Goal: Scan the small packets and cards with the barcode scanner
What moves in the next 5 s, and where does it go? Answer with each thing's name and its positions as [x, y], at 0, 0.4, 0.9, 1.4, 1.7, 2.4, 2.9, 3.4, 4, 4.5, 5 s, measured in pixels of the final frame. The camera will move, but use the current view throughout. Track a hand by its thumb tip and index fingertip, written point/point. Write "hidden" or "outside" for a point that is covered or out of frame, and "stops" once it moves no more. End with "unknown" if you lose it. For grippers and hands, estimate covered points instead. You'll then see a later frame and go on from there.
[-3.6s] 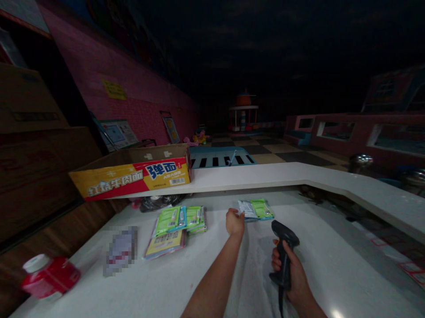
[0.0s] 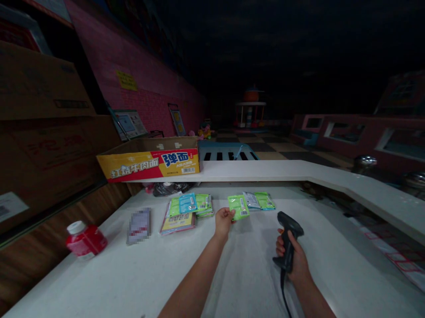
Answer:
black barcode scanner: [289, 234] [288, 231] [288, 231] [288, 231] [288, 231] [288, 237] [288, 238] [285, 238] [251, 256] [253, 256] [282, 232]
green packet: [238, 206] [259, 196] [263, 197] stops
blue packet: [187, 203] [187, 203] [187, 203] [187, 203] [187, 203] [187, 203] [188, 206] [212, 217] stops
left hand: [237, 210]/[234, 213] [258, 198]/[255, 196] [257, 198]/[258, 198] [259, 207]/[264, 203] [257, 208]/[260, 202] [191, 206]/[179, 208] [183, 207]/[179, 205] [211, 223]/[210, 221] stops
right hand: [286, 231]/[280, 232] [285, 227]/[280, 229] [285, 225]/[279, 228] [285, 225]/[279, 227] [284, 227]/[279, 229] [282, 233]/[279, 234] [282, 234]/[279, 234] [279, 234]/[276, 234] [241, 265]/[243, 262] [243, 262]/[247, 263] [277, 229]/[274, 231]

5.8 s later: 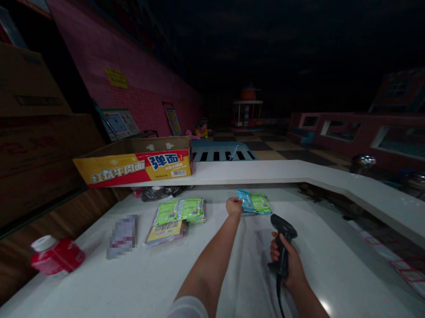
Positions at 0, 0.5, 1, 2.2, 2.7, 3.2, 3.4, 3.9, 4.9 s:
black barcode scanner: [283, 237] [284, 239] [284, 242] [279, 246] [251, 270] [252, 262] [258, 249] [277, 236] [285, 232]
green packet: [189, 208] [189, 208] [189, 208] [209, 223] [208, 222] [208, 223] [207, 223] [219, 215] [257, 202]
right hand: [279, 234]/[274, 235] [279, 235]/[275, 236] [278, 239]/[276, 240] [272, 245]/[270, 243] [240, 280]/[243, 274] [240, 273]/[243, 267] [248, 252]/[250, 248] [271, 238]/[268, 234] [281, 231]/[278, 229]

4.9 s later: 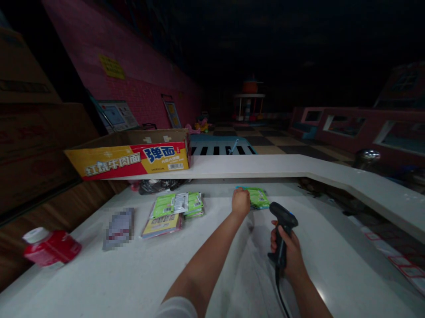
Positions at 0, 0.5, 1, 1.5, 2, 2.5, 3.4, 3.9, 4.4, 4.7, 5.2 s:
black barcode scanner: [282, 227] [283, 227] [281, 228] [271, 233] [273, 237] [257, 241] [242, 262] [275, 233] [283, 227] stops
green packet: [163, 206] [163, 206] [163, 206] [163, 206] [163, 207] [191, 213] [198, 222] [203, 223] [241, 198] [257, 193] [258, 195]
left hand: [248, 197]/[250, 198] [254, 203]/[255, 204] [251, 205]/[252, 202] [188, 208]/[189, 200] [161, 212]/[151, 214] [188, 221]/[185, 219] [196, 229]/[195, 226] [200, 229]/[199, 228] [238, 199]/[234, 202] [253, 193]/[252, 193] [252, 198]/[252, 196]
right hand: [278, 226]/[275, 223] [279, 225]/[275, 223] [277, 226]/[273, 224] [267, 237]/[262, 232] [269, 238]/[264, 234] [249, 244]/[249, 239] [232, 270]/[234, 265] [269, 233]/[266, 227] [278, 226]/[274, 224] stops

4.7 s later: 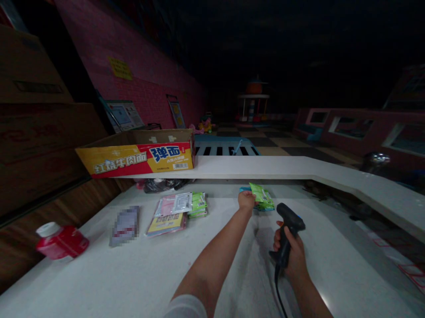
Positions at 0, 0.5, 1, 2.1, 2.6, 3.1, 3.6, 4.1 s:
black barcode scanner: [288, 228] [288, 228] [288, 228] [280, 234] [279, 235] [279, 237] [252, 257] [249, 270]
white packet: [182, 202] [182, 202] [182, 202] [182, 202] [183, 203] [201, 210] [212, 229] [212, 229]
left hand: [257, 194]/[256, 194] [256, 199]/[256, 198] [263, 204]/[263, 202] [187, 208]/[173, 207] [187, 210]/[171, 204] [197, 212]/[194, 209] [208, 227]/[208, 223] [207, 227]/[208, 223]
right hand: [283, 226]/[280, 224] [284, 226]/[280, 224] [284, 225]/[279, 223] [274, 234]/[270, 231] [275, 234]/[270, 231] [274, 235]/[270, 231] [243, 265]/[246, 262] [239, 281]/[242, 278]

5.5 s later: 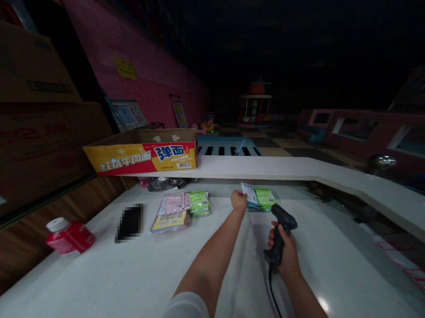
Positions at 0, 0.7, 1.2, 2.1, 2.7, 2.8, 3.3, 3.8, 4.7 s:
black barcode scanner: [282, 229] [281, 232] [282, 236] [283, 239] [261, 252] [254, 258] [246, 269] [259, 245] [291, 232]
pink packet: [172, 203] [172, 203] [172, 203] [151, 206] [204, 213] [207, 220] [208, 218] [208, 216] [254, 195]
left hand: [246, 195]/[244, 195] [208, 196]/[209, 194] [179, 210]/[165, 208] [145, 210]/[146, 213] [203, 217]/[203, 214] [206, 223]/[206, 218] [207, 222]/[206, 217] [207, 222]/[207, 217] [253, 197]/[252, 196]
right hand: [278, 225]/[274, 224] [277, 228]/[273, 226] [276, 232]/[273, 230] [276, 235]/[275, 232] [249, 257]/[251, 249] [243, 266]/[245, 257] [234, 274]/[238, 273] [252, 245]/[250, 242] [289, 226]/[283, 225]

